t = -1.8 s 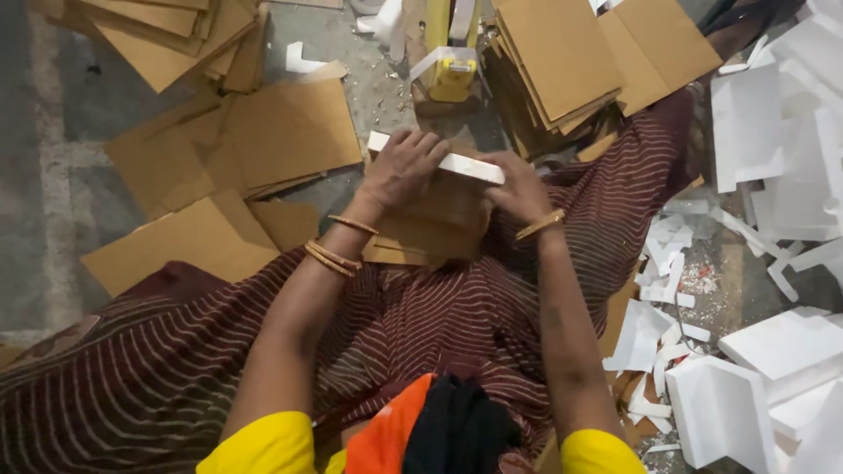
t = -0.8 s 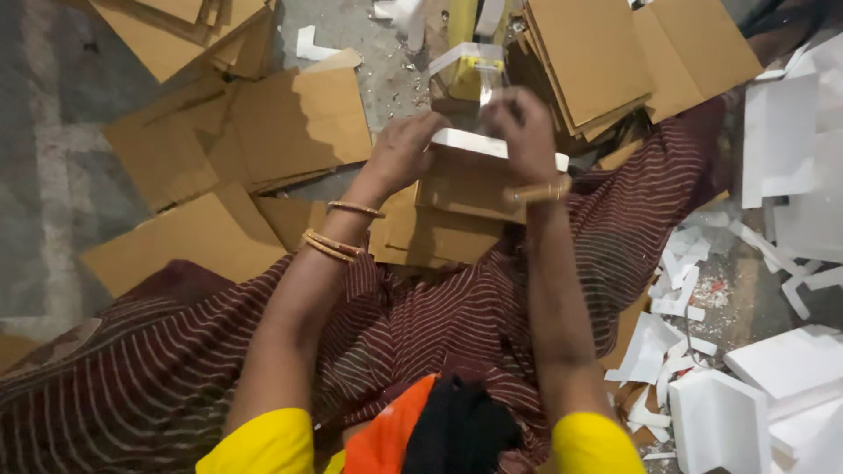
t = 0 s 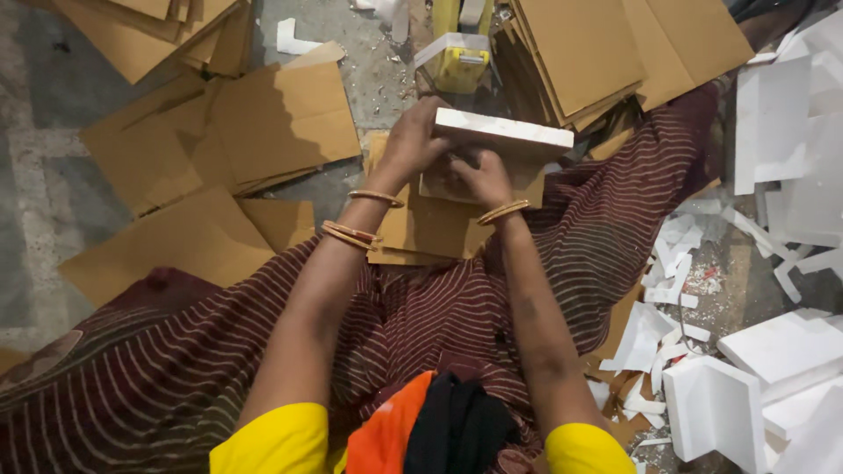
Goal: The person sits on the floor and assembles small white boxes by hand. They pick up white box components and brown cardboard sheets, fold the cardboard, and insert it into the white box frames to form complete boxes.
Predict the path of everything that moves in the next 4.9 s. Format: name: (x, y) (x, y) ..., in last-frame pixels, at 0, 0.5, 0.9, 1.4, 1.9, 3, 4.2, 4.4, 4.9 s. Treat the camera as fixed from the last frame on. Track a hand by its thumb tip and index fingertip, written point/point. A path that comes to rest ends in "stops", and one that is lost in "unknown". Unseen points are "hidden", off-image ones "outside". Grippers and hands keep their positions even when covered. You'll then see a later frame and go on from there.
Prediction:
white foam corner piece lined with cardboard: (498, 150) (493, 153) (491, 167) (487, 166) (488, 164) (639, 88) hidden hidden hidden
white L-shaped foam piece: (772, 124) (772, 124) (772, 124) (772, 124) (772, 124) (772, 124) (772, 124) (799, 129) (509, 124)
brown creased cardboard sheet: (428, 221) (428, 221) (428, 221) (428, 221) (428, 221) (428, 221) (428, 221) (428, 221) (450, 210)
left hand: (454, 138)/(446, 115) (426, 143)/(436, 107) (434, 146)/(433, 128) (424, 153)/(428, 135) (454, 144)/(470, 111) (426, 183)/(403, 142) (440, 193)/(448, 135) (437, 193)/(447, 133) (424, 143)/(412, 102)
right hand: (451, 161)/(446, 154) (460, 89)/(467, 104) (463, 123)/(461, 118) (496, 115)/(510, 102) (506, 166)/(503, 130) (623, 155)/(625, 147) (724, 187)/(748, 168) (747, 163)/(762, 160) (536, 213)/(542, 195)

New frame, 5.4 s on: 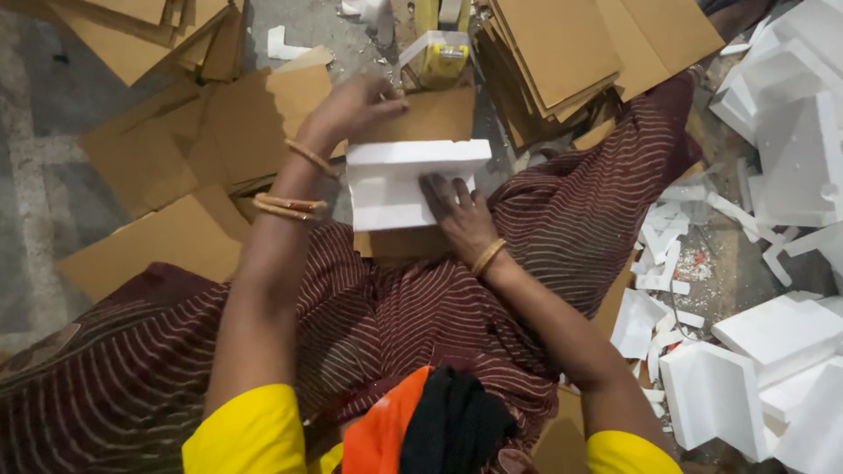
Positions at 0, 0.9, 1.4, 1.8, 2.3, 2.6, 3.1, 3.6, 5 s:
white L-shaped foam piece: (415, 182) (425, 169) (426, 166) (432, 165) (433, 164) (434, 164) (429, 164) (428, 159) (430, 152)
brown creased cardboard sheet: (419, 125) (368, 133) (366, 132) (397, 124) (406, 122) (410, 122) (373, 126) (363, 135) (366, 140)
brown cardboard sheet: (558, 42) (558, 42) (558, 42) (558, 42) (556, 21) (559, 20) (556, 30) (423, 208) (427, 182)
left hand: (407, 112)/(393, 102) (422, 163)/(421, 127) (428, 159)/(423, 129) (433, 158)/(427, 132) (436, 160)/(428, 127) (436, 160)/(428, 130) (432, 157)/(425, 131) (426, 160)/(423, 133) (420, 169)/(420, 140)
right hand: (449, 214)/(427, 181) (457, 174)/(484, 107) (474, 162)/(472, 114) (545, 70)/(563, 50) (572, 61)/(615, 41) (572, 63)/(636, 39) (604, 82)/(626, 64) (501, 203)/(488, 183) (452, 180)/(462, 153)

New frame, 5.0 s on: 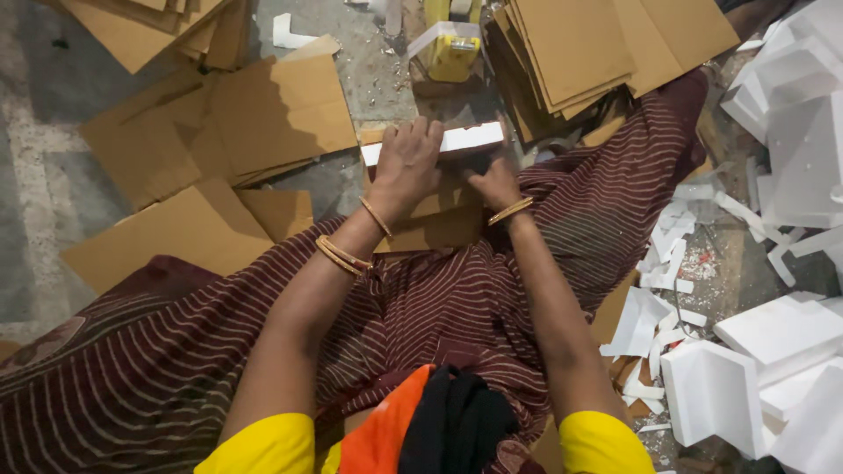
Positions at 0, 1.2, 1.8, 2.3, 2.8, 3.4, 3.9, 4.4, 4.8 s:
white L-shaped foam piece: (441, 147) (430, 140) (416, 124) (418, 122) (414, 116) (417, 115) (417, 116) (425, 141) (428, 135)
brown cardboard sheet: (443, 184) (423, 175) (417, 160) (421, 158) (416, 154) (416, 155) (418, 155) (424, 176) (425, 172)
left hand: (431, 166)/(434, 136) (384, 158)/(373, 132) (414, 132)/(407, 103) (407, 122)/(410, 100) (405, 116)/(409, 93) (409, 129)/(409, 94) (401, 123)/(408, 96) (413, 138)/(421, 114) (413, 138)/(423, 115)
right hand: (462, 175)/(473, 147) (455, 157)/(483, 130) (463, 130)/(498, 114) (502, 97)/(503, 77) (476, 94)/(475, 100) (470, 137)/(476, 136) (468, 79)/(461, 82) (467, 131)/(457, 128) (492, 116)/(499, 101)

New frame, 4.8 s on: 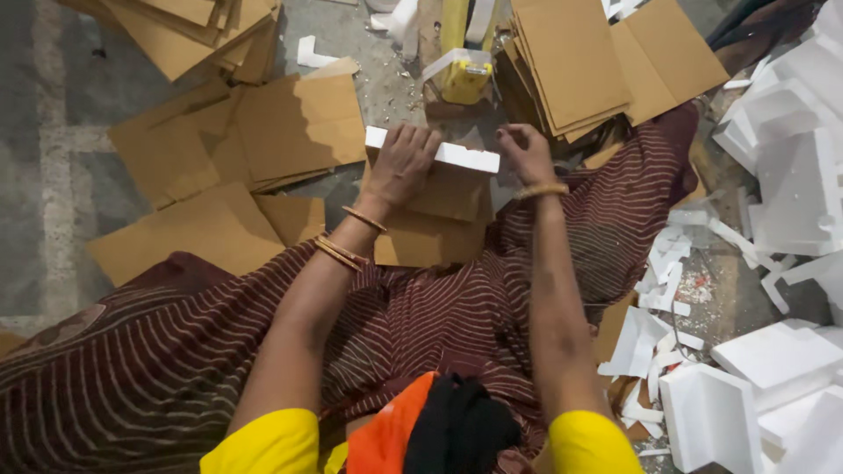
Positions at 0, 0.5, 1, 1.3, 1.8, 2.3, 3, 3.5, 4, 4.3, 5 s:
white L-shaped foam piece: (439, 155) (472, 160) (473, 164) (490, 152) (499, 144) (498, 141) (498, 163) (494, 166) (493, 163) (499, 166) (531, 120)
brown cardboard sheet: (437, 188) (462, 192) (466, 195) (465, 187) (493, 179) (477, 176) (480, 192) (479, 197) (475, 195) (478, 196) (529, 150)
left hand: (425, 158)/(435, 137) (409, 156)/(419, 136) (412, 164)/(424, 141) (423, 146)/(434, 128) (453, 143)/(448, 130) (441, 158)/(440, 120) (430, 162)/(437, 142) (430, 173)/(434, 153) (446, 180)/(447, 132) (465, 175)/(453, 123) (487, 159)/(477, 114)
right hand: (499, 142)/(505, 128) (535, 179)/(533, 152) (484, 56)/(483, 64) (462, 156)/(460, 153) (456, 163)/(454, 160) (483, 149)/(483, 150) (463, 137)/(465, 129) (493, 129)/(504, 125) (499, 181)/(497, 147) (501, 186)/(500, 150) (531, 168)/(542, 148)

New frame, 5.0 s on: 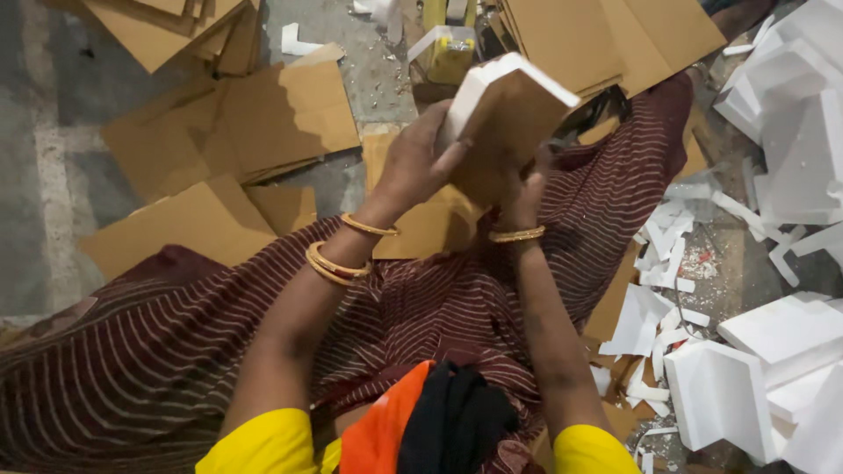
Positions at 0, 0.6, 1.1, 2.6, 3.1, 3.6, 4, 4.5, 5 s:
white L-shaped foam piece: (507, 105) (397, 122) (398, 133) (399, 134) (405, 138) (412, 148) (459, 140) (459, 145) (472, 140)
brown cardboard sheet: (507, 136) (420, 154) (410, 165) (414, 170) (422, 173) (419, 186) (447, 175) (455, 177) (457, 174)
left hand: (464, 147)/(451, 101) (401, 120)/(421, 92) (409, 136)/(417, 107) (409, 139)/(417, 117) (410, 144)/(423, 120) (422, 157)/(431, 131) (394, 139)/(409, 118) (393, 147)/(398, 123) (406, 143)/(406, 122)
right hand: (511, 154)/(522, 134) (462, 181)/(472, 161) (494, 119)/(493, 106) (477, 129)/(475, 106) (452, 120)/(440, 114) (476, 139)/(479, 126) (505, 163)/(505, 138) (483, 60)/(476, 66) (438, 157)/(439, 156)

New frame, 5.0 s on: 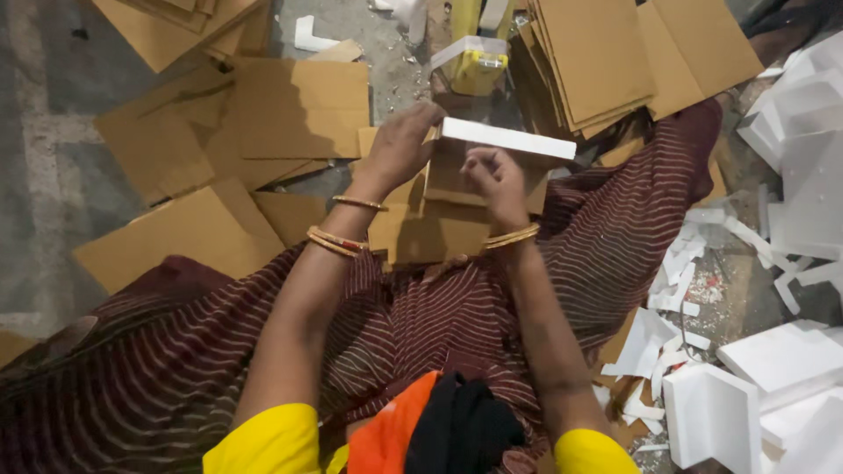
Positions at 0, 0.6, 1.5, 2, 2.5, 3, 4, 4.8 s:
white L-shaped foam piece: (506, 142) (506, 138) (504, 146) (505, 152) (506, 147) (512, 148) (529, 16) hidden
brown cardboard sheet: (487, 176) (497, 173) (483, 177) (487, 184) (486, 179) (493, 179) (575, 56) hidden
left hand: (436, 141)/(439, 119) (470, 144)/(454, 122) (426, 146)/(440, 117) (434, 156)/(441, 135) (440, 158)/(440, 129) (471, 141)/(484, 122) (447, 182)/(437, 136) (447, 194)/(453, 140)
right hand: (468, 158)/(468, 156) (460, 159)/(454, 151) (479, 104)/(485, 101) (476, 125)/(474, 116) (509, 170)/(513, 129) (520, 167)/(518, 130) (555, 133)/(553, 131) (819, 324)/outside

